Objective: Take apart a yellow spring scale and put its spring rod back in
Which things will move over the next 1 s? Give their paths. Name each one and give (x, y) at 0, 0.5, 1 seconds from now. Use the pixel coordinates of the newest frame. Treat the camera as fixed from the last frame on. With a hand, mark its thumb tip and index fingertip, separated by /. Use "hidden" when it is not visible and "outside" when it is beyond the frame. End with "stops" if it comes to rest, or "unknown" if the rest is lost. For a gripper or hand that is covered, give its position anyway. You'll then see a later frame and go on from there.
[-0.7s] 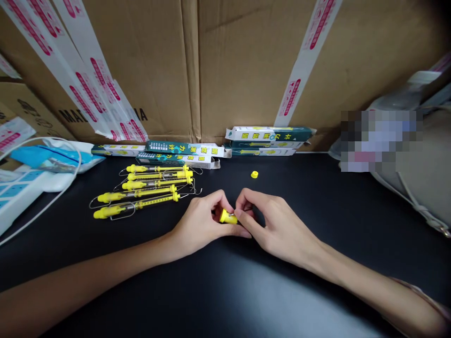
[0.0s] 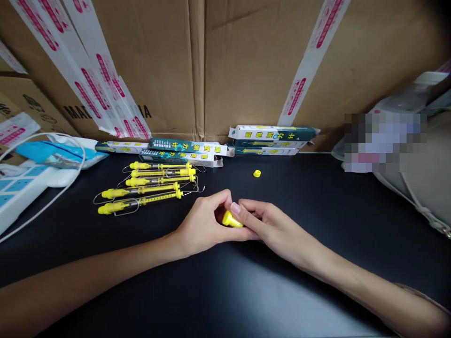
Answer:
yellow spring scale: (233, 221) (261, 237) (277, 243)
left hand: (253, 237)/(226, 219) (257, 241)/(229, 219) (252, 220)/(236, 200)
right hand: (232, 206)/(238, 230) (234, 202)/(233, 230) (243, 195)/(243, 210)

